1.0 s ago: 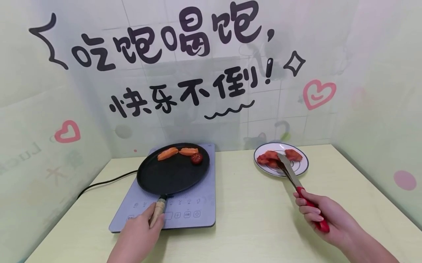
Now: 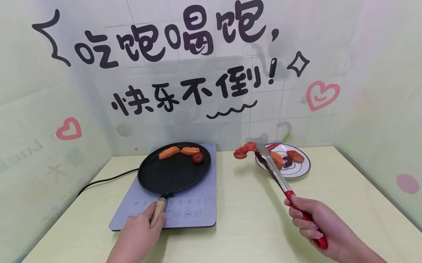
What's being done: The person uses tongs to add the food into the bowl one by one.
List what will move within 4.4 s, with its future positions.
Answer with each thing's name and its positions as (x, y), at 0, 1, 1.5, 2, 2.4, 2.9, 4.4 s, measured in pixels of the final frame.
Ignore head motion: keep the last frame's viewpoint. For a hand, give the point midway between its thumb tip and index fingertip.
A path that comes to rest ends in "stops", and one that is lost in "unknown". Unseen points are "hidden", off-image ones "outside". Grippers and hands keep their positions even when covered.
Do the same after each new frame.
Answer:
metal tongs with red handles: (288, 191) (246, 211) (219, 208) (205, 204) (194, 196) (186, 188) (179, 181)
long red chicken wing: (253, 148) (199, 170) (176, 172) (168, 173) (158, 169) (156, 164) (157, 159)
right hand: (281, 201) (244, 225) (214, 219) (200, 214) (187, 205) (179, 194) (169, 186)

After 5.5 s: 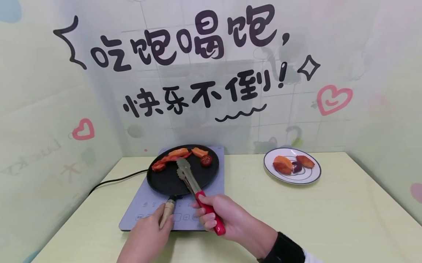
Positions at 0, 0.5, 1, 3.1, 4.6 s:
metal tongs with red handles: (198, 194) (212, 197) (271, 151) hidden (297, 155)
purple onion piece: (297, 167) (297, 167) hidden hidden (246, 121)
right hand: (189, 201) (204, 204) (266, 168) unknown

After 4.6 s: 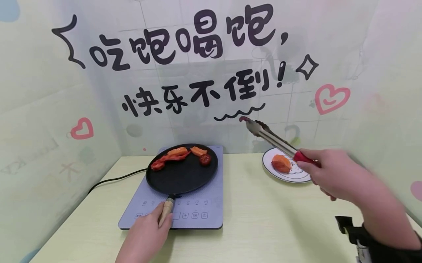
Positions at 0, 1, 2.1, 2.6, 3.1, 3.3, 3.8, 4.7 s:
metal tongs with red handles: (295, 153) (221, 179) (214, 178) (210, 182) (214, 179) (217, 173) (236, 161) (289, 169)
purple onion piece: (245, 120) (188, 150) (190, 154) (189, 156) (191, 155) stops
right hand: (286, 163) (218, 188) (213, 187) (207, 189) (211, 185) (213, 177) (229, 165) (282, 176)

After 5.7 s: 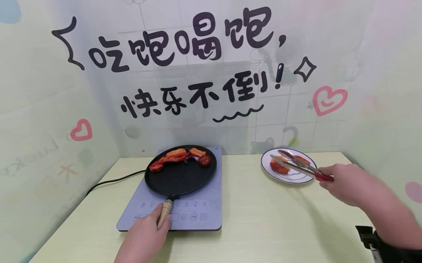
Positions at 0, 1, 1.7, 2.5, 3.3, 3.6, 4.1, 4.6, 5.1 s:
metal tongs with red handles: (315, 173) (332, 173) (330, 174) (332, 171) (319, 163) (294, 166) (250, 183) (240, 190) (264, 172)
small reddish-brown chicken wing: (302, 161) (302, 161) (302, 160) (300, 154) (282, 140) (253, 139) (207, 157) (200, 169) (200, 170)
right hand: (314, 178) (329, 182) (327, 185) (328, 179) (313, 167) (286, 170) (243, 190) (234, 197) (257, 177)

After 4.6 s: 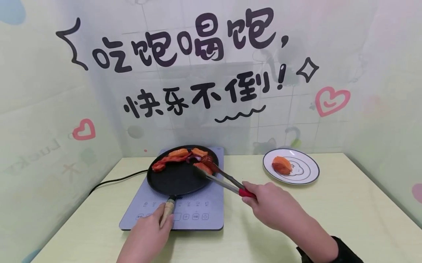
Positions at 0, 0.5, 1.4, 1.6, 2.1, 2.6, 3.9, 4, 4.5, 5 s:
metal tongs with red handles: (242, 190) (266, 173) (320, 166) (320, 169) (321, 174) (320, 178) (314, 163) (308, 161) (251, 177) (231, 195)
orange salmon slice: (282, 162) (282, 162) (282, 162) (282, 162) (282, 162) (281, 162) (269, 141) (260, 139) (198, 145) (181, 166)
right hand: (236, 197) (259, 177) (317, 170) (315, 173) (317, 180) (317, 184) (307, 168) (300, 167) (245, 182) (226, 199)

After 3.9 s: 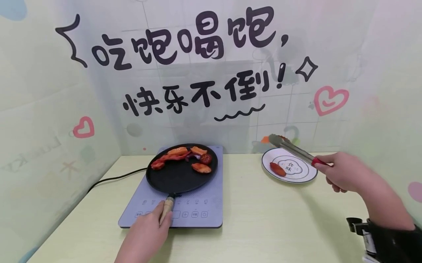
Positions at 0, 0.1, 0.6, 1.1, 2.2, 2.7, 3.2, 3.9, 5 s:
metal tongs with red handles: (313, 161) (307, 159) (250, 175) (230, 193) (266, 169) (313, 176) (313, 180) (316, 172) (204, 191)
orange salmon slice: (269, 140) (259, 137) (198, 143) (181, 164) (188, 177) stops
small reddish-brown chicken wing: (278, 169) (278, 169) (278, 169) (278, 169) (278, 169) (278, 169) (278, 169) (285, 162) (178, 161)
right hand: (306, 166) (299, 165) (244, 179) (225, 196) (258, 173) (310, 186) (311, 191) (311, 183) (198, 194)

